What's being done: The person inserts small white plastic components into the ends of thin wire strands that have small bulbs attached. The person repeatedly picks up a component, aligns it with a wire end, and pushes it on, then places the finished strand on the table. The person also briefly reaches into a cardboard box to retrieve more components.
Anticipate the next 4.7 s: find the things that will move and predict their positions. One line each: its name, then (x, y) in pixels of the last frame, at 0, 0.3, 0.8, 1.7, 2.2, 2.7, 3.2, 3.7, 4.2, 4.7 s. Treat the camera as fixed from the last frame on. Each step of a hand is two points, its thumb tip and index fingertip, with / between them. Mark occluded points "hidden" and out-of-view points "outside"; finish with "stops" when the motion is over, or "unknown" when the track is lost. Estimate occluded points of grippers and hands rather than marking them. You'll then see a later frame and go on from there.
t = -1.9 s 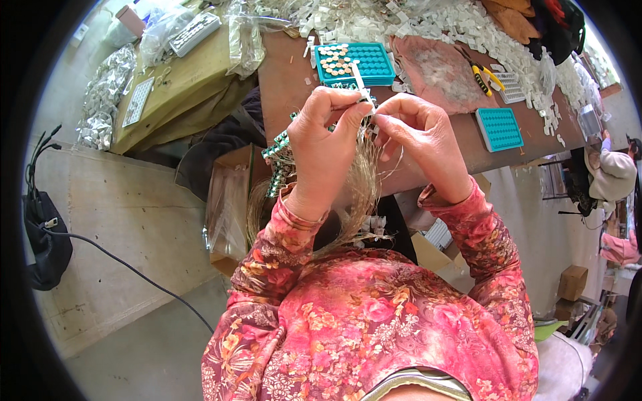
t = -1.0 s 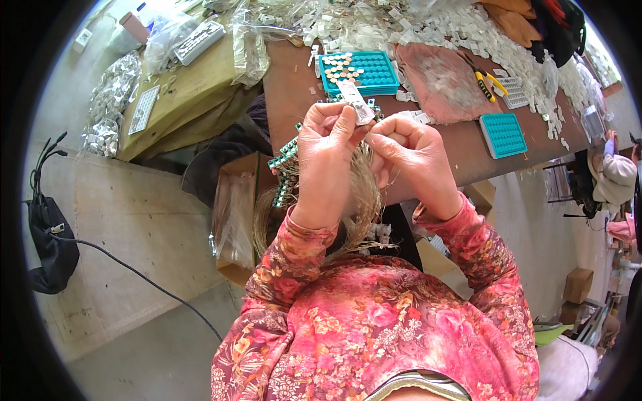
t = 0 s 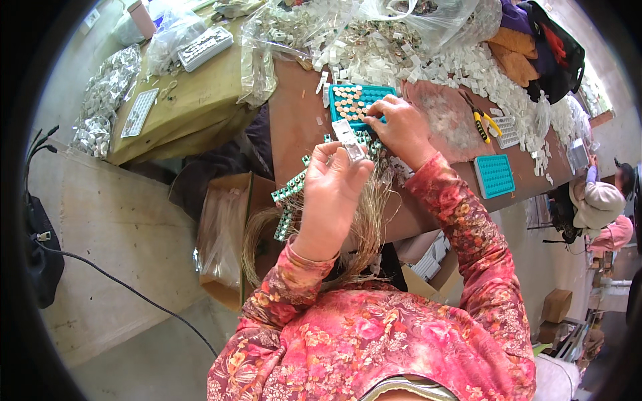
white plastic battery case with light wire: (353, 149) (368, 147) (368, 147) (375, 154) (371, 144) (369, 149) (373, 151) (373, 155) (392, 163) (390, 165)
left hand: (336, 149)/(339, 143) (355, 146)/(354, 139) (354, 147)/(358, 139) (364, 148)/(367, 145) (357, 146)/(361, 142) (354, 148)/(357, 142) (360, 148)/(361, 144) (362, 150)/(364, 147) (378, 156)/(384, 149) (374, 154)/(389, 151)
right hand: (369, 118)/(374, 115) (376, 108)/(377, 104) (374, 106)/(372, 101) (381, 148)/(379, 140) (384, 162)/(371, 148) (371, 107)/(370, 103) (382, 138)/(384, 132) (386, 159)/(379, 149) (392, 148)/(391, 137) (392, 178)/(389, 154)

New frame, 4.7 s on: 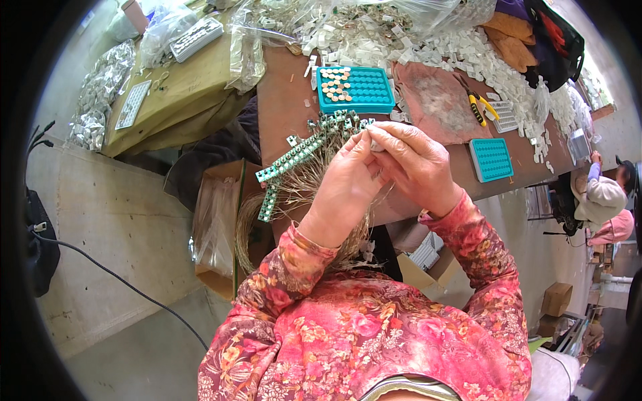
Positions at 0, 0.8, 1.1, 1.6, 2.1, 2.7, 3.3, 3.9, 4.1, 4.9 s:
white plastic battery case with light wire: (376, 143) (381, 133) (382, 137) (385, 143) (387, 145) (392, 147) (392, 149) (394, 151) (394, 153) (392, 286)
left hand: (359, 132)/(376, 129) (365, 133)/(366, 125) (366, 137)/(366, 130) (370, 142)/(370, 133) (370, 141)/(372, 135) (379, 140)/(384, 134) (380, 143)/(387, 137) (381, 144)/(389, 139) (382, 146)/(390, 141) (381, 294)/(391, 289)
right hand: (379, 157)/(374, 130) (441, 137)/(441, 122) (432, 114)/(430, 109) (437, 114)/(438, 116) (437, 121)/(434, 114) (413, 130)/(411, 132) (399, 147)/(404, 141) (406, 149)/(410, 144) (405, 151)/(407, 147) (460, 217)/(456, 215)

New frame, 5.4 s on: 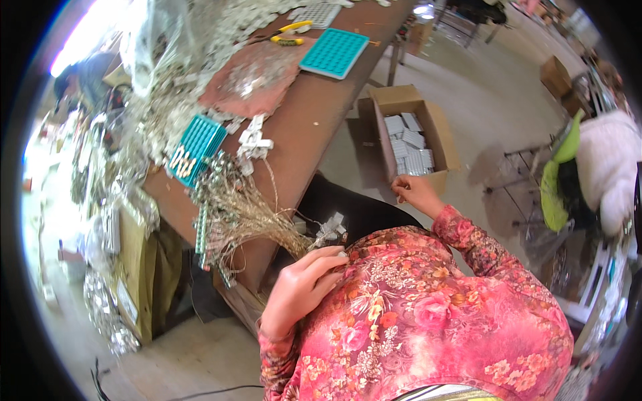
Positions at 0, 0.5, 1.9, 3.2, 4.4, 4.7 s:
white hinged plastic battery case: hidden hidden hidden (355, 152) (256, 175) (189, 235)
left hand: (338, 275)/(340, 260) (218, 241)/(219, 215) (350, 149)/(351, 148) (351, 134)/(367, 136) (268, 187)/(243, 173) (195, 239)/(183, 233)
right hand: (396, 189)/(396, 190) (402, 219)/(403, 219) (359, 160)/(363, 160) (358, 160)/(354, 157) (285, 191)/(261, 183) (245, 140)/(240, 135)

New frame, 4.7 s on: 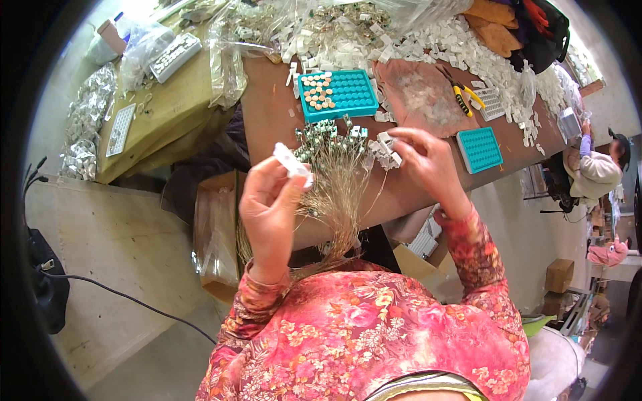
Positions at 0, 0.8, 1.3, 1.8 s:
white hinged plastic battery case: (294, 166) (309, 175) (371, 181) (372, 179)
small green circuit board with wire: (388, 143) (393, 142) (404, 149) (407, 142)
left hand: (300, 177)/(287, 157) (312, 190)/(297, 174) (364, 200)/(359, 184) (369, 196)/(366, 183)
right hand: (397, 146)/(392, 135) (397, 132)/(395, 133) (421, 138)/(412, 139) (426, 142)/(413, 132)

